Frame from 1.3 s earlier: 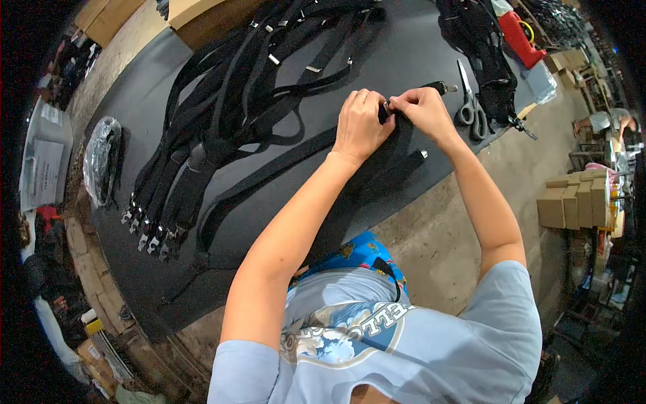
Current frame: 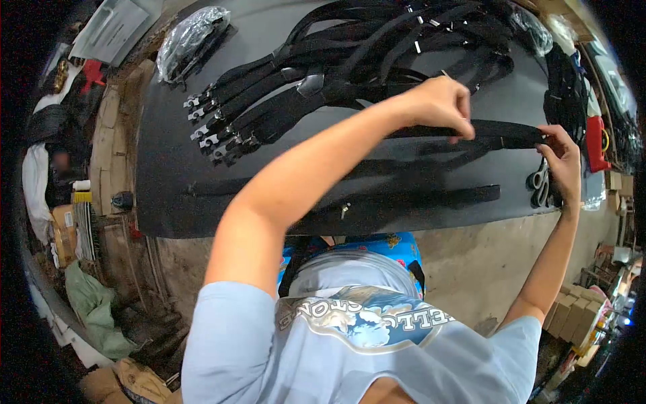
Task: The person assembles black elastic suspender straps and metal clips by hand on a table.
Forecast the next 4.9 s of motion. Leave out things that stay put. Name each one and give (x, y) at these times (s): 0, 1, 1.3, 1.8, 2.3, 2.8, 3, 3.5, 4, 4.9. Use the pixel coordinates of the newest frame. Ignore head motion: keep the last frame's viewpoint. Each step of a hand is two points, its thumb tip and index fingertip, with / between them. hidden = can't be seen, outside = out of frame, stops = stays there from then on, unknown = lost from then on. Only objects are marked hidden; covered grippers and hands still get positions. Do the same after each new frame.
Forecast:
black suspenders with metal clips: (389, 134) (313, 151) (310, 158) (322, 174) (345, 161) (353, 164) (361, 165) (360, 148) (369, 147) (389, 172)
left hand: (468, 139)/(459, 122) (373, 143)/(372, 133) (368, 148)/(367, 138) (361, 159)/(360, 147) (357, 163)/(356, 129) (356, 168)/(366, 144) (356, 169)/(368, 153) (345, 151)/(349, 139) (344, 150)/(351, 135) (350, 187)/(318, 190)
right hand: (539, 145)/(538, 128) (412, 147)/(400, 115) (405, 146)/(397, 125) (388, 150)/(382, 125) (364, 162)/(367, 149) (366, 166)/(368, 160) (411, 141)/(397, 136) (457, 140)/(449, 136) (510, 150)/(509, 155) (534, 125)/(533, 140)

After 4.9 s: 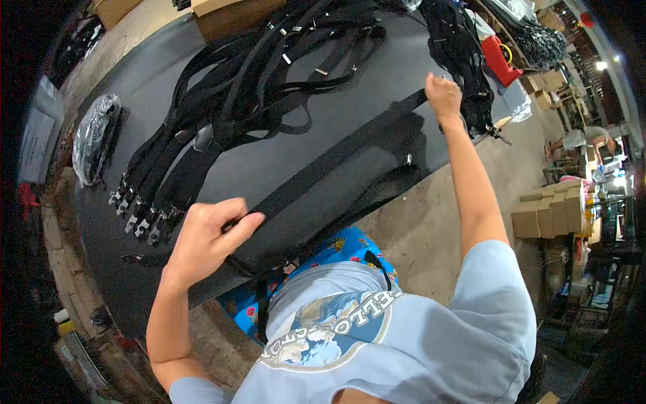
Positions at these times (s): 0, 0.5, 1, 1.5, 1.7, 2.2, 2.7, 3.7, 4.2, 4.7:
black suspenders with metal clips: (298, 185) (300, 193) (245, 196) (237, 220) (284, 320) (561, 99) (506, 53) (465, 55) (444, 45) (444, 45)
left hand: (260, 216)/(236, 232) (254, 230)/(231, 243) (233, 213)/(225, 193) (213, 270)/(198, 257) (297, 249)/(300, 222) (266, 175)/(258, 152) (200, 92)/(195, 90) (188, 69)/(187, 76) (236, 245)/(239, 228) (229, 152)/(210, 134)
right hand: (423, 75)/(429, 88) (444, 80)/(447, 92) (401, 87)/(408, 91) (358, 259)/(341, 251) (292, 314)/(270, 258) unknown

